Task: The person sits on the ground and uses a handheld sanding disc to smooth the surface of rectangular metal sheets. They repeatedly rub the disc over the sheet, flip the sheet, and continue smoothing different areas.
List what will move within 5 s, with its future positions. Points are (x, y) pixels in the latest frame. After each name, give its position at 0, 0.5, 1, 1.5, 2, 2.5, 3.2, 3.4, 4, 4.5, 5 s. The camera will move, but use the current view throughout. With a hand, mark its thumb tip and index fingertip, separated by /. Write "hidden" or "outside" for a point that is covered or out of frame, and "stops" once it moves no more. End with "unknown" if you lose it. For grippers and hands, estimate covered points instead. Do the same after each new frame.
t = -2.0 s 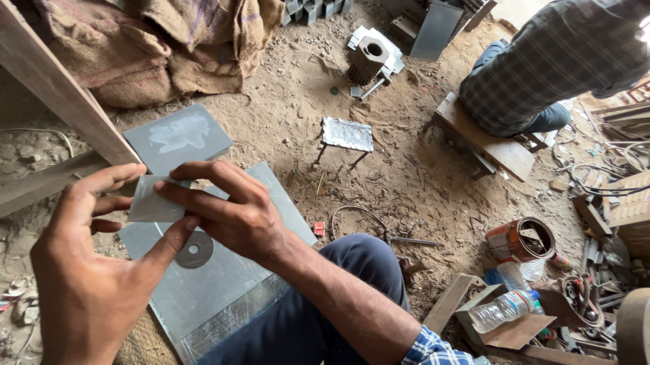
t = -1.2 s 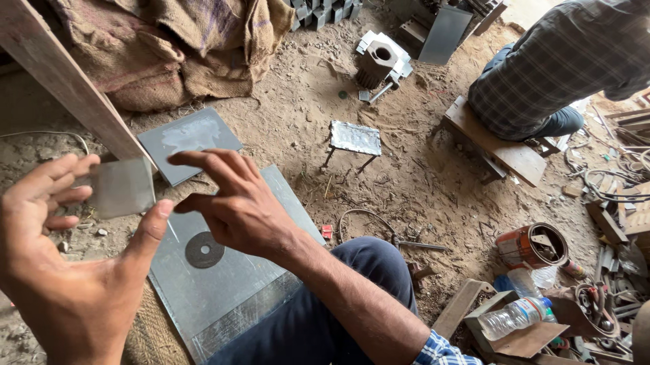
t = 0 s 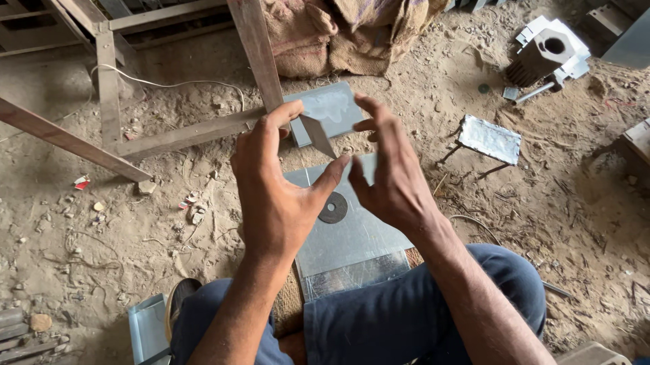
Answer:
small square metal sheet: (318, 136) (321, 152) (335, 173) (335, 171) (321, 152) (321, 151) (329, 159) (327, 160) (332, 163) (327, 161) (327, 161)
left hand: (351, 160)/(295, 104) (344, 179)/(302, 116) (352, 199)/(321, 130) (352, 197)/(323, 152) (345, 180)/(299, 138) (346, 181)/(300, 136) (343, 191)/(309, 145) (343, 189)/(310, 146) (345, 198)/(306, 147) (341, 192)/(307, 151) (349, 185)/(305, 143)
right hand: (355, 154)/(374, 108) (343, 161)/(334, 118) (343, 189)/(332, 169) (342, 186)/(332, 153) (380, 148)/(363, 118) (366, 151)/(344, 125) (349, 160)/(353, 125) (341, 172)/(352, 112) (331, 178)/(342, 119) (340, 166)/(334, 139) (342, 172)/(354, 134)

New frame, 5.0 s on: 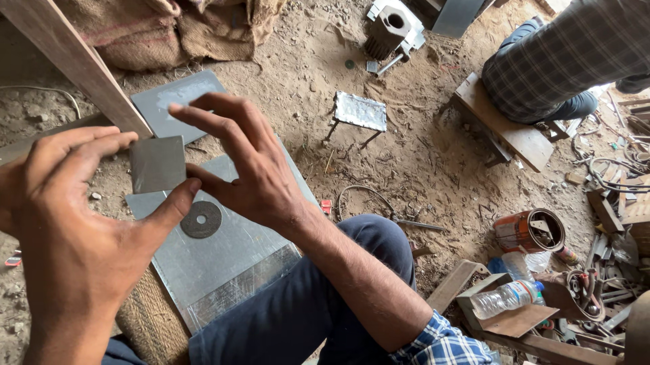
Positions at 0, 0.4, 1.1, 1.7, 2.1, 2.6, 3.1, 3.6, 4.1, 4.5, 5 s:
small square metal sheet: (158, 164) (149, 163) (167, 164) (112, 158) (160, 168) (136, 157) (164, 178) (169, 177) (171, 173) (93, 157) (113, 179)
left hand: (195, 187)/(123, 148) (190, 187)/(115, 154) (206, 197)/(139, 157) (158, 191)/(89, 160) (193, 193)/(129, 163) (171, 185)/(109, 160) (189, 202)/(139, 165) (194, 212)/(146, 167) (201, 207)/(149, 156) (146, 177)/(53, 142) (156, 201)/(73, 164)
right hand: (185, 173)/(183, 126) (208, 149)/(188, 138) (180, 179)/(172, 126) (182, 176)/(161, 142) (188, 177)/(162, 151) (206, 155)/(170, 130) (175, 180)/(159, 141) (190, 186)/(177, 166) (196, 172)/(186, 150) (213, 143)/(190, 138) (183, 177)/(158, 150)

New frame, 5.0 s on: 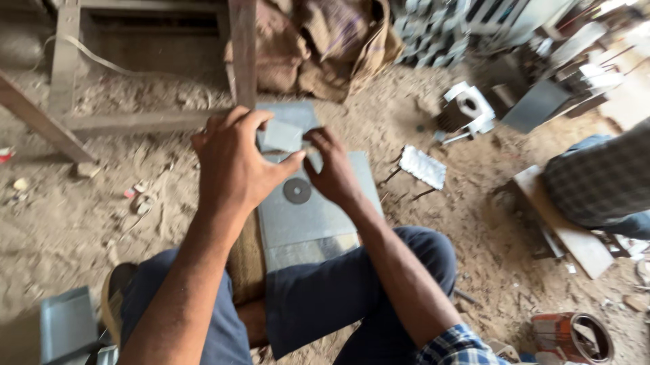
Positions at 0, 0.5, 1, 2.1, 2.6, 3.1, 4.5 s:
small square metal sheet: (282, 137) (293, 166) (289, 213) (280, 225) stops
left hand: (298, 159)/(268, 121) (299, 196)/(283, 151) (279, 237)/(291, 202) (240, 181)/(238, 170) (248, 183)/(245, 181) (256, 189)/(249, 182) (278, 268)/(276, 261)
right hand: (303, 157)/(299, 134) (314, 165)/(310, 144) (311, 184)/(309, 153) (283, 246)/(280, 209) (282, 247)/(272, 219) (282, 247)/(273, 219) (300, 203)/(302, 171)

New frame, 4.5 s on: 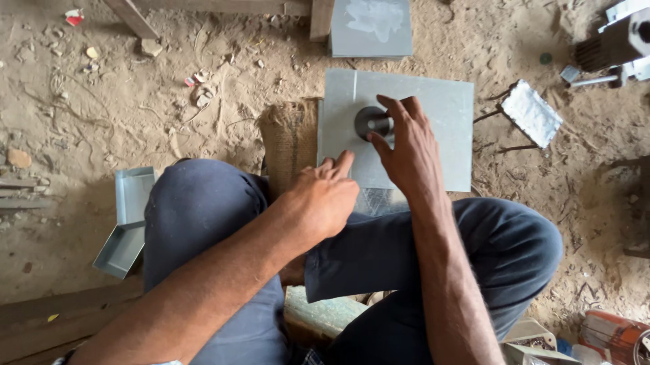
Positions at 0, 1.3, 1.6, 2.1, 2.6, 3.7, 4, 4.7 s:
black and orange sanding disc: (372, 124) (362, 124) (365, 136) (374, 157) (367, 187) (368, 179) (387, 151) (367, 153)
left hand: (327, 209)/(327, 200) (319, 212)/(329, 185) (317, 221)/(329, 200) (317, 217)/(327, 193) (325, 189)/(340, 152) (332, 184)/(329, 181) (331, 201)/(322, 198) (336, 239)/(334, 195)
right hand: (369, 139)/(382, 98) (370, 137)/(376, 99) (360, 144)/(364, 123) (368, 156)/(371, 154) (360, 196)/(361, 185) (365, 186)/(370, 177) (375, 164)/(385, 150) (360, 148)/(363, 134)

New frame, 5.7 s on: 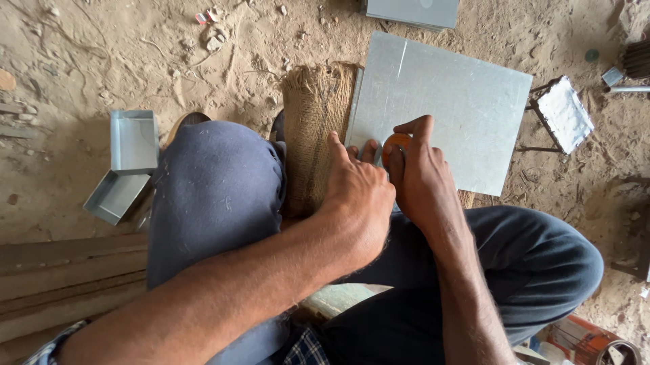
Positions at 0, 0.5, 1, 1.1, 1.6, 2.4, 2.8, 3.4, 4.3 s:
black and orange sanding disc: (399, 151) (397, 172) (404, 141) (402, 140) (396, 165) (399, 153) (397, 161) (403, 146) (395, 170)
left hand: (347, 228)/(352, 192) (352, 213)/(348, 188) (341, 233)/(353, 188) (338, 240)/(352, 190) (345, 245)/(359, 181) (345, 238)/(363, 174) (343, 238)/(362, 176) (340, 242)/(351, 192) (343, 231)/(355, 179)
right hand: (391, 146)/(405, 128) (387, 167)/(401, 149) (402, 137)/(413, 118) (402, 134)/(413, 115) (392, 161)/(401, 142) (392, 150)/(405, 131) (392, 157)/(406, 137) (404, 140)/(414, 122) (388, 166)/(399, 149)

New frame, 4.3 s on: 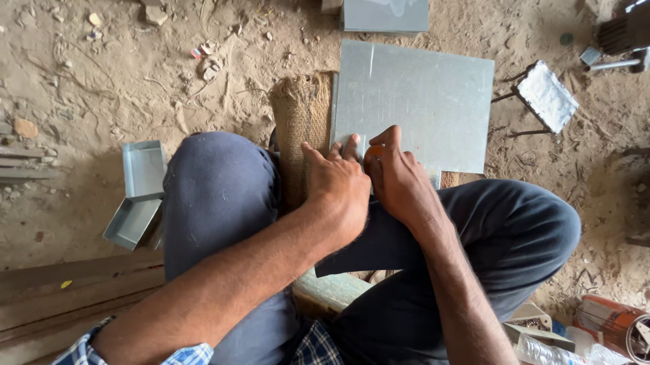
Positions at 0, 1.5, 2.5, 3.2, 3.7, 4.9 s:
black and orange sanding disc: (379, 160) (379, 151) (409, 61) (395, 63) (392, 63) (400, 63)
left hand: (338, 221)/(345, 174) (339, 226)/(353, 172) (330, 210)/(343, 157) (320, 212)/(335, 153) (320, 211)/(335, 153) (318, 220)/(341, 153)
right hand: (372, 157)/(379, 141) (372, 153)/(381, 132) (399, 73)/(410, 45) (388, 73)/(393, 55) (384, 74)/(391, 48) (395, 72)/(400, 44)

